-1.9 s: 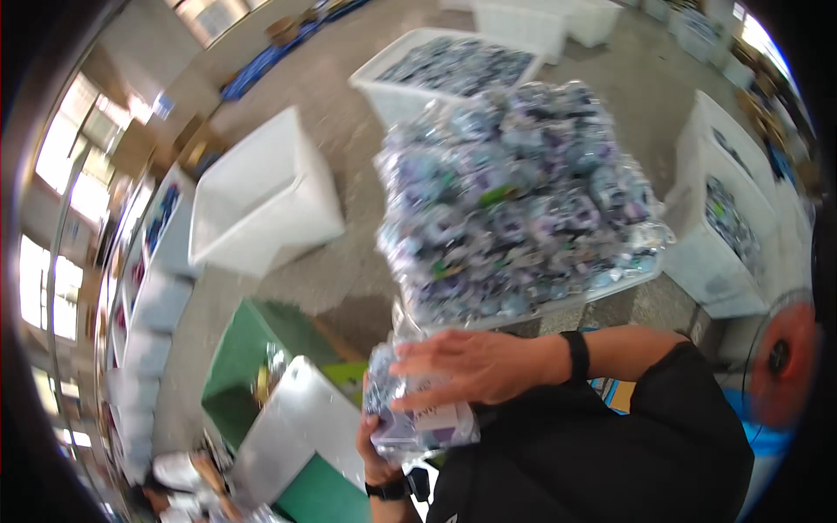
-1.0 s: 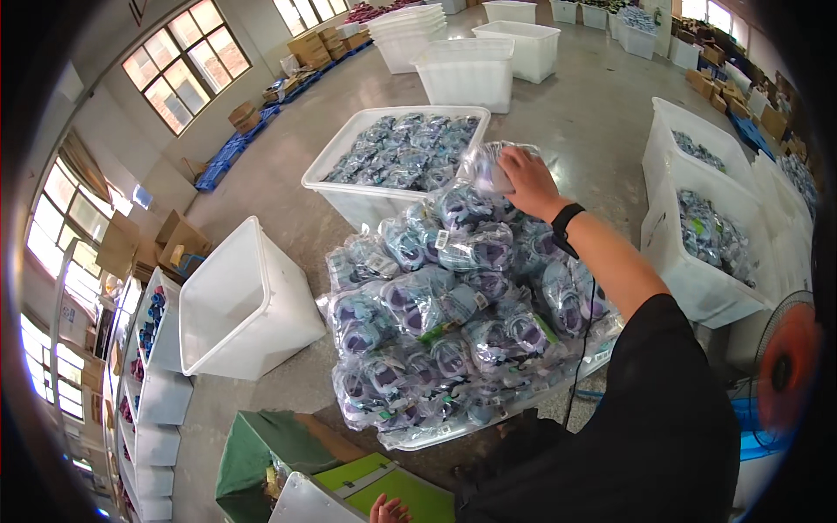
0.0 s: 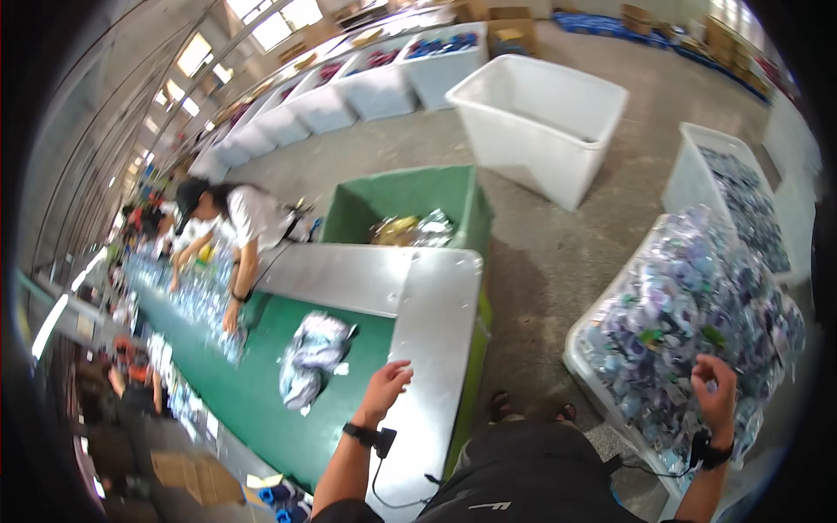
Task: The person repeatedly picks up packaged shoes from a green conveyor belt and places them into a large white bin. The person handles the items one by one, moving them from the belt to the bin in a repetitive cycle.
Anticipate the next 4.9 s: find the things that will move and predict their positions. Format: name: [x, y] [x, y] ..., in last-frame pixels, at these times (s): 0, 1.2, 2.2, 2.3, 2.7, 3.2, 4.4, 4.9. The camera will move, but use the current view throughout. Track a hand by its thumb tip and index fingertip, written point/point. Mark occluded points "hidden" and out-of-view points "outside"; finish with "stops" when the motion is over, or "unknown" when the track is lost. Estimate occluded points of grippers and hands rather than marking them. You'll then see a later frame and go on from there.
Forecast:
bagged pair of purple and blue shoes: [299, 380] [307, 380] [651, 412] [704, 418] [783, 400] [765, 414] hidden hidden
bagged pair of purple and blue shoes: [323, 340] [323, 340] [323, 340] [323, 340] [323, 340] [323, 340] [323, 340] [360, 351]
left hand: [408, 373]/[407, 365] [304, 393]/[315, 396] [525, 386]/[546, 393] [531, 379]/[551, 379] [536, 394]/[539, 383] [508, 391]/[511, 379] [301, 365]/[300, 380] [359, 362]/[347, 372]
right hand: [697, 381]/[701, 361] [575, 398]/[576, 383] [599, 437]/[632, 395] [643, 448]/[678, 411] [748, 431]/[771, 413] [721, 430]/[742, 407] [638, 411]/[643, 394] [622, 405]/[625, 389]

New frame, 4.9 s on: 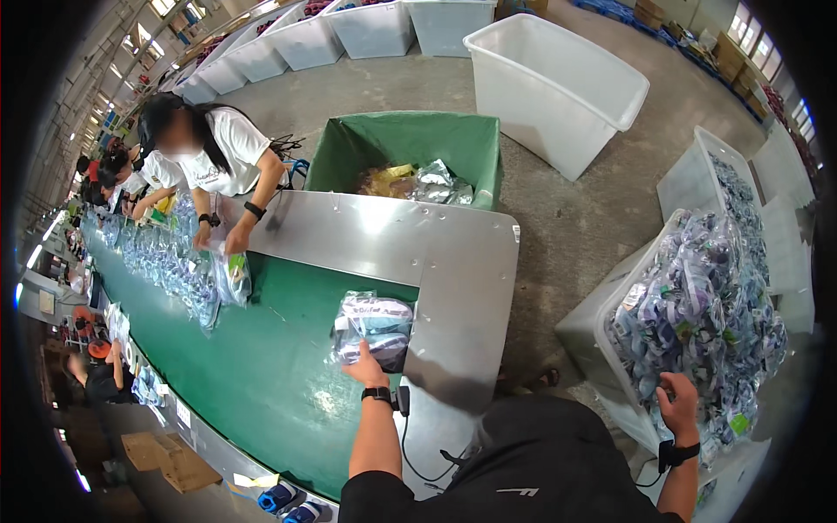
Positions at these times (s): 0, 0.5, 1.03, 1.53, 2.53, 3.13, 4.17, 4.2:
bagged pair of purple and blue shoes: [374, 331] [413, 331] [447, 327] [640, 362] [760, 377] hidden hidden hidden
left hand: [362, 339]/[344, 349] [398, 382]/[385, 368] [412, 343]/[422, 335] [571, 356]/[582, 347] [552, 357]/[561, 349] [473, 386]/[461, 366] [301, 358]/[294, 367] [303, 355]/[295, 365]
right hand: [661, 392]/[666, 377] [650, 390]/[653, 377] [643, 390]/[647, 374] [673, 400]/[674, 383] [748, 382]/[758, 375] [699, 377]/[704, 363] [623, 353]/[624, 343] [621, 355]/[623, 345]

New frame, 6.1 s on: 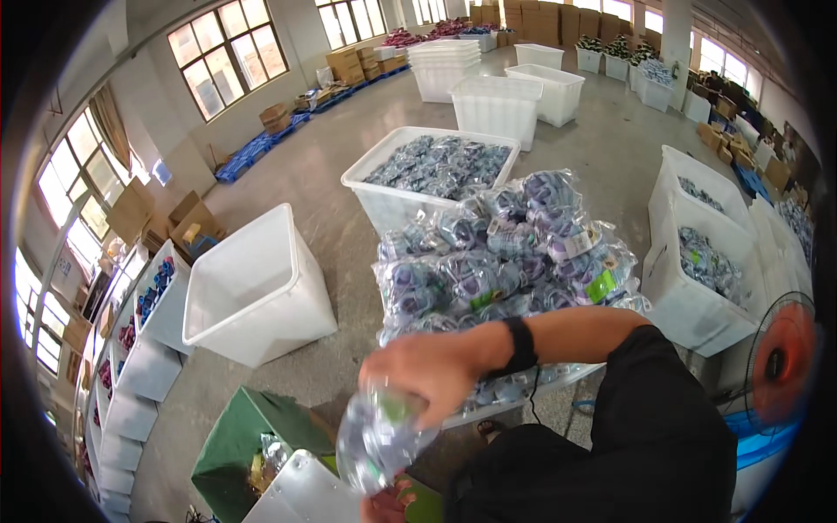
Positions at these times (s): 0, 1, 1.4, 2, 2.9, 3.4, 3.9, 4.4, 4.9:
bagged pair of purple and blue shoes: [381, 438] [488, 202] hidden hidden hidden hidden [489, 198] stops
bagged pair of purple and blue shoes: outside outside outside outside outside outside [375, 510] [445, 301] [502, 234]
left hand: [366, 488]/[382, 466] outside outside outside outside outside outside/[369, 515] [384, 502]/[392, 483] outside/[385, 514]
right hand: [421, 421]/[382, 395] [496, 235]/[491, 214] [505, 274]/[495, 255] [505, 385]/[489, 373] [480, 407]/[462, 395] [460, 433]/[442, 425] [412, 499]/[369, 510] [483, 316]/[473, 277] [476, 329]/[466, 311]

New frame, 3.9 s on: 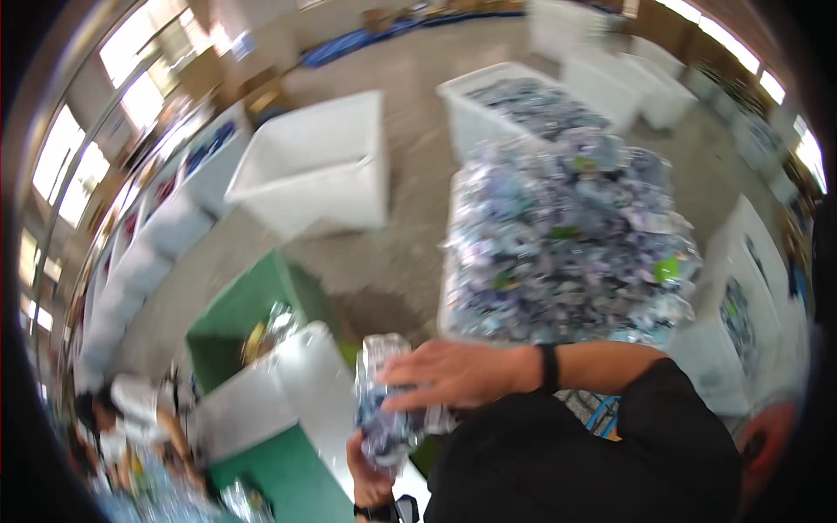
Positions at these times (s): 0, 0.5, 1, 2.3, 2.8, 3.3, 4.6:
bagged pair of purple and blue shoes: [392, 403] [556, 202] [608, 176] stops
bagged pair of purple and blue shoes: [246, 501] hidden hidden [251, 501] [286, 488] [278, 471] [618, 228]
left hand: [355, 435]/[374, 410] [398, 400]/[411, 382] [379, 428]/[385, 416] [281, 505]/[276, 513] [324, 475]/[313, 486] [286, 494]/[289, 476] [360, 415]/[382, 402]
right hand: [440, 400]/[397, 399] [575, 236]/[580, 196] [550, 256]/[548, 235] [507, 368]/[495, 355] [518, 383]/[508, 369] [476, 389]/[464, 374] [591, 284]/[590, 251]

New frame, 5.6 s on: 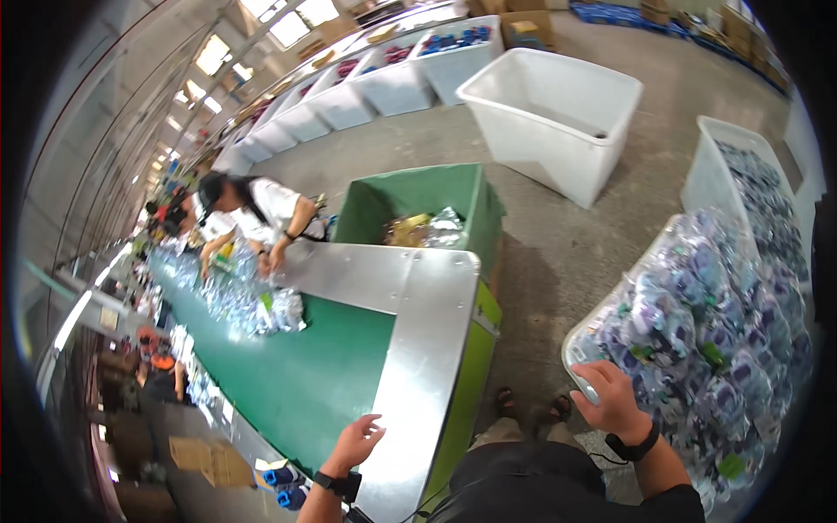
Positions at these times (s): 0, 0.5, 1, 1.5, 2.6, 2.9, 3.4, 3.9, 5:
left hand: [383, 429]/[379, 418] [422, 425]/[417, 414] [429, 401]/[437, 406] stops
right hand: [577, 394]/[576, 369] [525, 388]/[519, 363] [472, 390]/[456, 370] [479, 399]/[475, 385] [480, 402]/[479, 389] unknown

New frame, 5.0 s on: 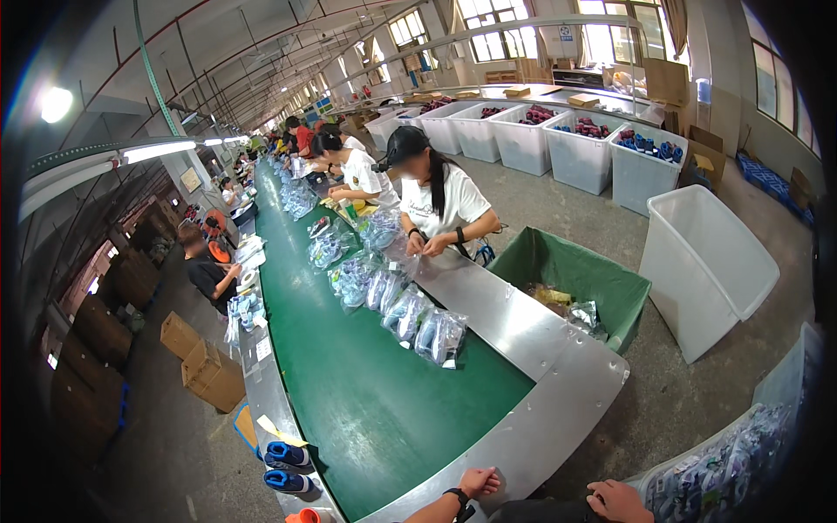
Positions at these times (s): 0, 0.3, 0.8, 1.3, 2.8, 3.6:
bagged pair of purple and blue shoes: [441, 337] [441, 337] [441, 337] [441, 337] [546, 327] [749, 475]
left hand: [494, 467]/[497, 477] [493, 467]/[497, 478] [493, 468]/[496, 479] [463, 433]/[462, 439] [471, 425]/[472, 416] [580, 440]/[586, 448]
right hand: [592, 498]/[594, 486] [592, 498]/[594, 485] [590, 499]/[592, 488] [597, 500]/[600, 489] [606, 515]/[611, 505] [621, 499]/[641, 466]

